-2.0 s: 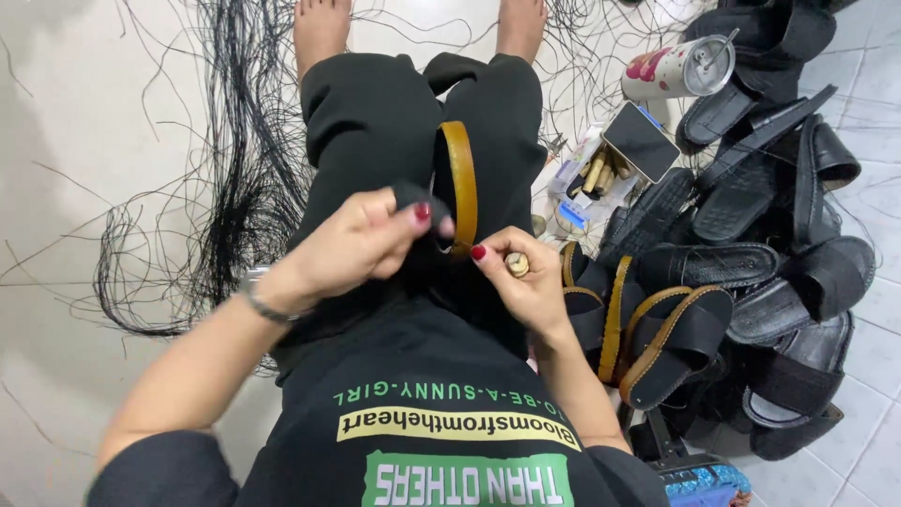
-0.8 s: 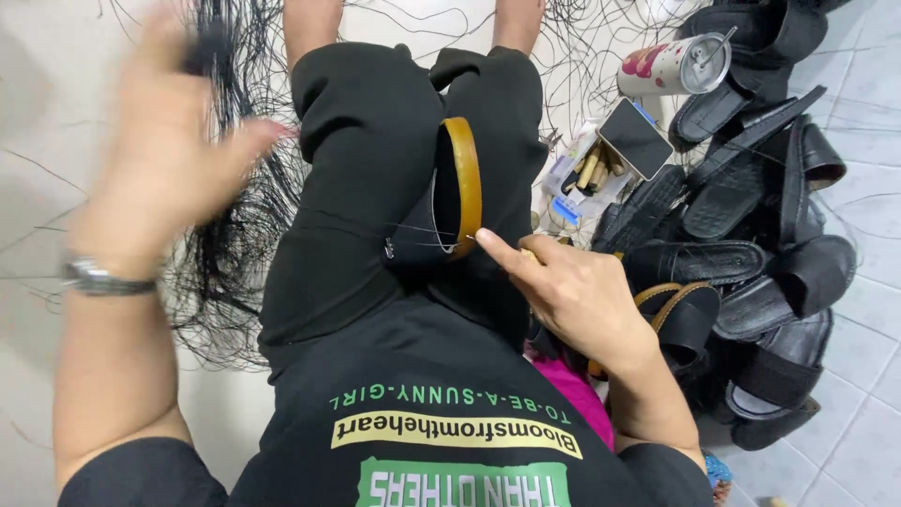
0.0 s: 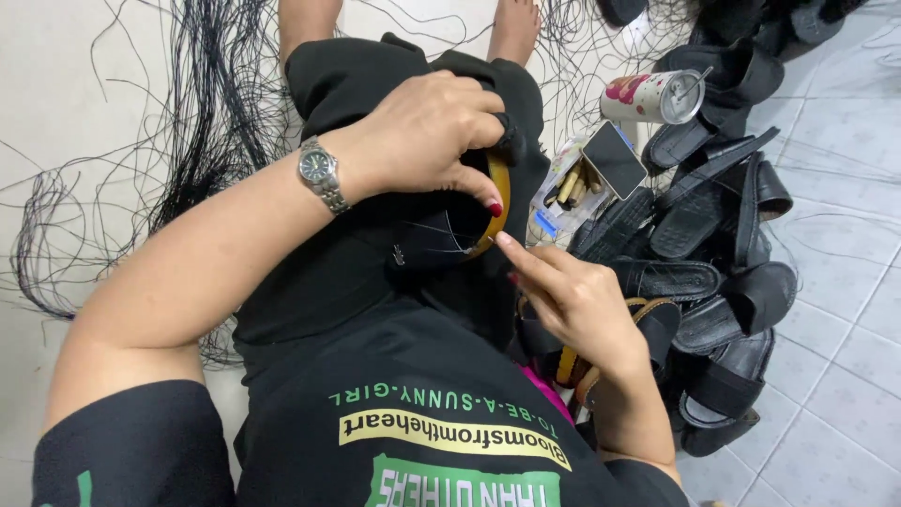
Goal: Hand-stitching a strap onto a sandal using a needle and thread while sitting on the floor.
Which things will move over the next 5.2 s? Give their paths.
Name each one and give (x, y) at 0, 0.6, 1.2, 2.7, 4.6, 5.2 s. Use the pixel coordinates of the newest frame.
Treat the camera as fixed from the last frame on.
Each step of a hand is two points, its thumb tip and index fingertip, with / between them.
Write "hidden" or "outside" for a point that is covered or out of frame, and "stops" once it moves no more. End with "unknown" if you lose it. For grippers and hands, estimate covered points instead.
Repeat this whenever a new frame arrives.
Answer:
black stitching thread: (439, 237) (439, 237) (439, 237) (454, 262) (426, 216) (439, 252)
left hand: (492, 205)/(462, 151) (490, 205)/(456, 152) (484, 197)/(477, 131) (451, 268)/(451, 258) (68, 24)/outside (440, 205)/(455, 223)
right hand: (524, 278)/(503, 235) (513, 277)/(495, 243) (522, 271)/(519, 231) (539, 286)/(514, 252) unknown

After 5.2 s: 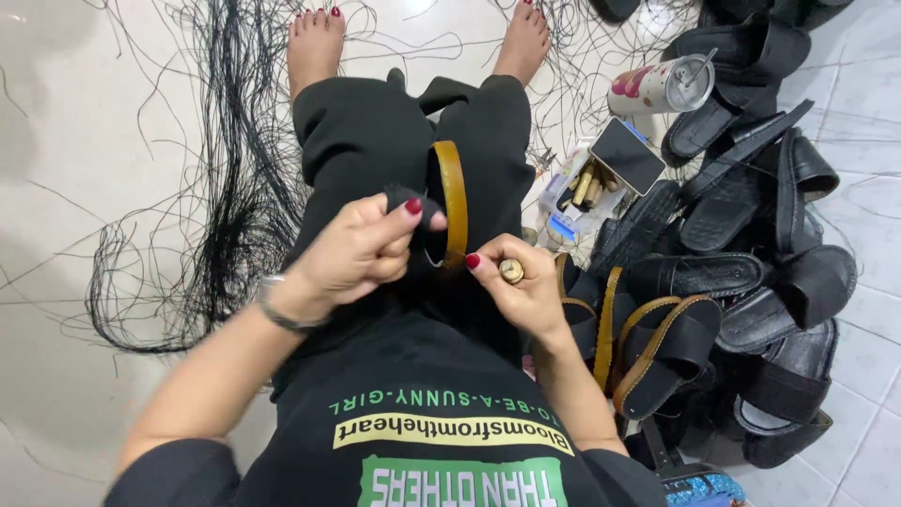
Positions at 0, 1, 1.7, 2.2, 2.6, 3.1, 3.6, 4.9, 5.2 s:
black sandal with tan sole: (445, 206) (445, 206) (452, 223) (444, 224) (445, 227) (449, 207) (449, 207) (447, 207) (468, 207)
wooden-handled stitching awl: (511, 269) (522, 259) (525, 268) (503, 262) (496, 262) (491, 259) (496, 256) (539, 283) (568, 247)
black stitching thread: (439, 261) (412, 242) (439, 252) (439, 252) (439, 252) (439, 252) (442, 258) (454, 267) (455, 249)
left hand: (414, 212)/(432, 228) (97, 179)/(81, 166) (474, 212)/(439, 168) (464, 213)/(424, 169) (465, 216)/(423, 174) (438, 237)/(407, 214) (420, 291)/(425, 285) (446, 257)/(430, 194) (462, 255)/(451, 248)
right hand: (468, 260)/(471, 271) (513, 276)/(481, 239) (522, 292)/(490, 240) (516, 283)/(482, 246) (509, 285)/(471, 249) (493, 278)/(476, 244) (495, 273)/(487, 246) (486, 292)/(490, 296) (532, 251)/(535, 256)

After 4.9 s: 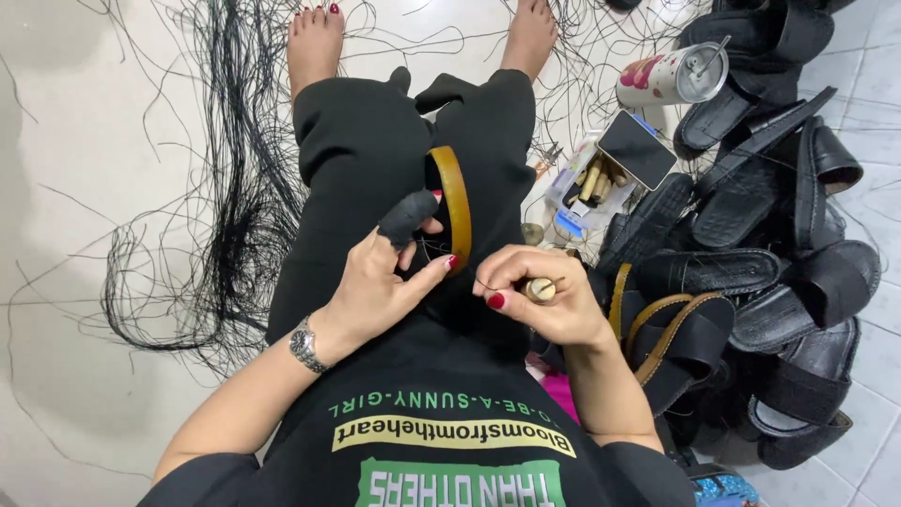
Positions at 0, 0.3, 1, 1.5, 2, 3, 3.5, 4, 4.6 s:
black sandal with tan sole: (449, 208) (471, 209) (441, 210) (453, 195) (483, 191) (472, 196) (473, 181) (480, 175) (483, 162)
wooden-handled stitching awl: (541, 289) (572, 249) (857, 236) (484, 205) (514, 247) (527, 260) (516, 253) (519, 240) (524, 231)
black stitching thread: (458, 268) (460, 249) (421, 223) hidden hidden (468, 253) hidden hidden hidden
left hand: (446, 261)/(431, 198) (463, 258)/(452, 252) (101, 148)/(75, 142) (446, 309)/(439, 293) (425, 264)/(402, 277) (453, 229)/(410, 257) (453, 236)/(406, 244) (449, 212)/(414, 226) (452, 206)/(411, 215)
right hand: (486, 298)/(491, 301) (536, 254)/(539, 258) outside/(898, 249) (464, 194)/(463, 133) (469, 245)/(483, 199) (490, 245)/(491, 260) (474, 244)/(480, 253) (480, 230)/(483, 242) (488, 216)/(492, 228)

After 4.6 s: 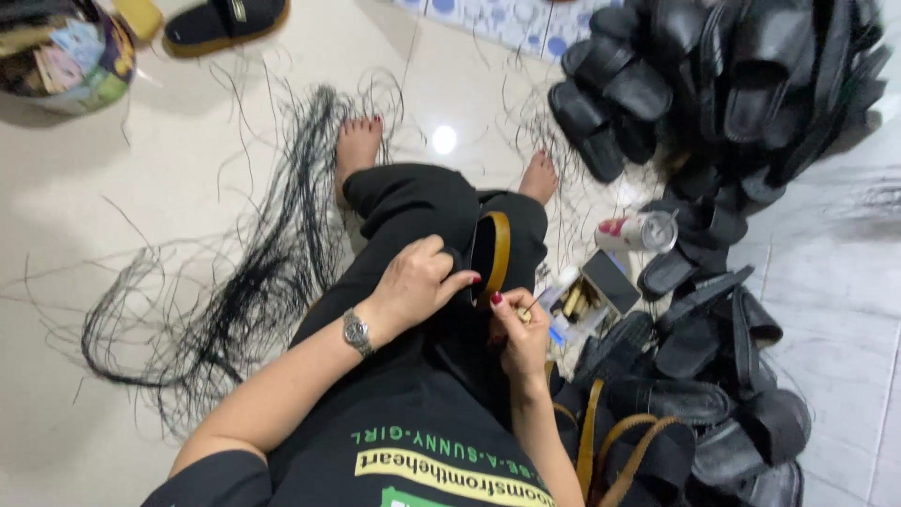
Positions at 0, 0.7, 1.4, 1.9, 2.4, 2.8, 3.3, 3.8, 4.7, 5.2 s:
black sandal with tan sole: (489, 256) (467, 253) (463, 246) (468, 245) (484, 246) (486, 243) (483, 248) (484, 259) (490, 253) (492, 273)
wooden-handled stitching awl: (524, 313) (505, 308) (499, 298) (500, 298) (514, 303) (517, 298) (515, 307) (515, 316) (523, 313) (548, 402)
black stitching thread: hidden hidden hidden hidden hidden hidden hidden hidden (466, 305) (443, 279)
left hand: (476, 276)/(436, 279) (466, 278)/(420, 286) (466, 269)/(416, 280) (466, 270)/(417, 276) (471, 271)/(424, 271) (471, 272)/(426, 270) (470, 271)/(425, 272) (472, 290)/(420, 287) (479, 266)/(429, 281) (432, 305)/(383, 290)
right hand: (496, 295)/(496, 306) (477, 294)/(480, 303) (472, 285)/(474, 295) (472, 285)/(475, 294) (486, 285)/(487, 297) (491, 283)/(492, 295) (487, 290)/(488, 303) (487, 310)/(490, 315) (497, 292)/(496, 302) (502, 394)/(498, 393)

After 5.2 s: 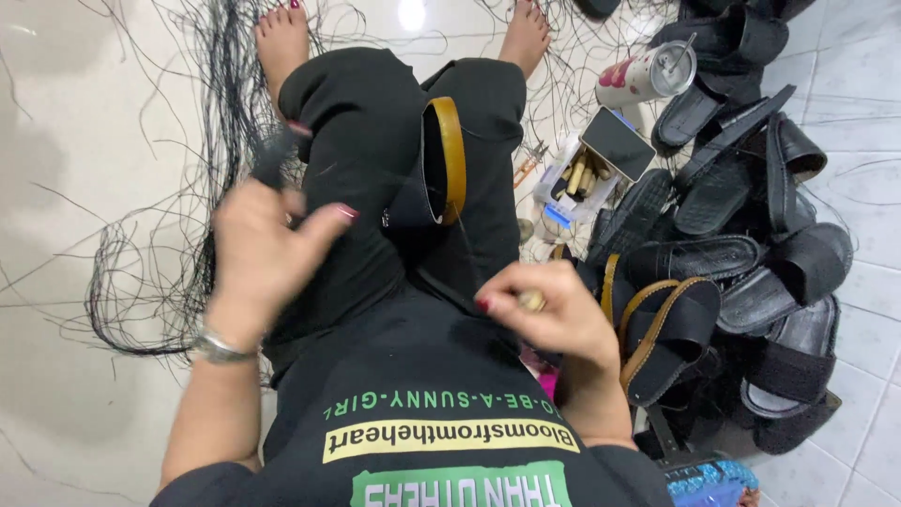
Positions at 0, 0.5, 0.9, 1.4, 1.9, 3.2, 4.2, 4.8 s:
black sandal with tan sole: (436, 165) (436, 165) (436, 165) (451, 178) (445, 183) (444, 161) stops
wooden-handled stitching awl: (531, 300) (523, 227) (515, 220) (518, 228) (507, 219) (477, 211) (483, 208) (543, 250)
black stitching thread: (408, 183) (422, 214) (433, 211) (433, 211) (433, 211) (433, 211) (408, 205) (460, 232)
left hand: (382, 217)/(320, 211) (110, 227)/(85, 215) (405, 181)/(371, 137) (476, 168)/(445, 129) (471, 168)/(438, 125) (432, 179)/(402, 143) (410, 245)/(426, 209) (426, 236)/(432, 182)
right hand: (477, 300)/(474, 299) (515, 246)/(487, 203) (509, 237)/(475, 198) (516, 251)/(485, 196) (511, 237)/(473, 199) (471, 216)/(470, 189) (473, 214)/(475, 200) (544, 281)/(526, 218)

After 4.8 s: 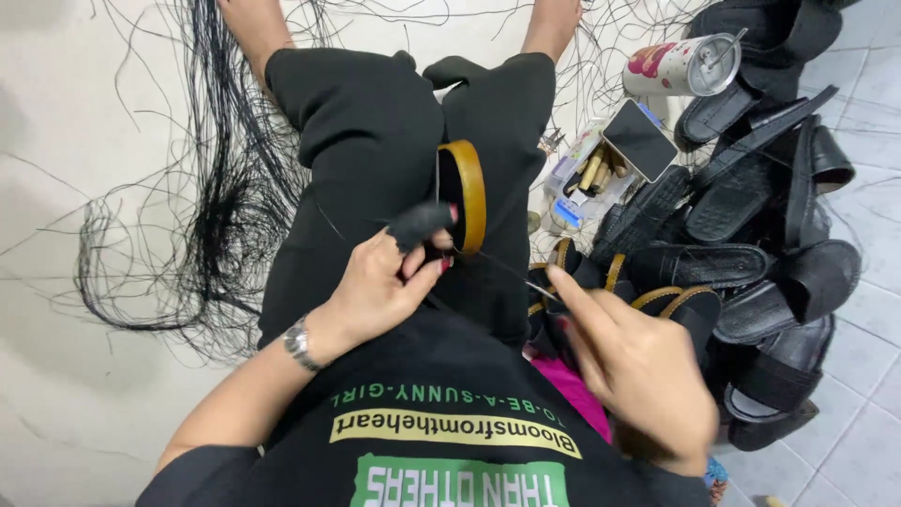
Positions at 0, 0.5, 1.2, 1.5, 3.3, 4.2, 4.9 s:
black sandal with tan sole: (459, 197) (462, 198) (467, 206) (461, 213) (461, 213) (461, 213) (460, 233)
wooden-handled stitching awl: (560, 301) (547, 281) (483, 314) (823, 291) (575, 256) (548, 279) (536, 272)
black stitching thread: (472, 256) (475, 254) (433, 279) (417, 224) hidden hidden (434, 254)
left hand: (439, 271)/(450, 220) (457, 252)/(443, 191) (427, 296)/(422, 290) (75, 144)/(36, 137) (49, 159)/(57, 183) (457, 226)/(497, 161) (485, 218)/(453, 181)
right hand: (559, 332)/(546, 267) (507, 282)/(513, 289) (458, 285)/(448, 267) (897, 296)/(891, 291) (564, 265)/(571, 248) (533, 293)/(510, 250) (538, 296)/(498, 240)

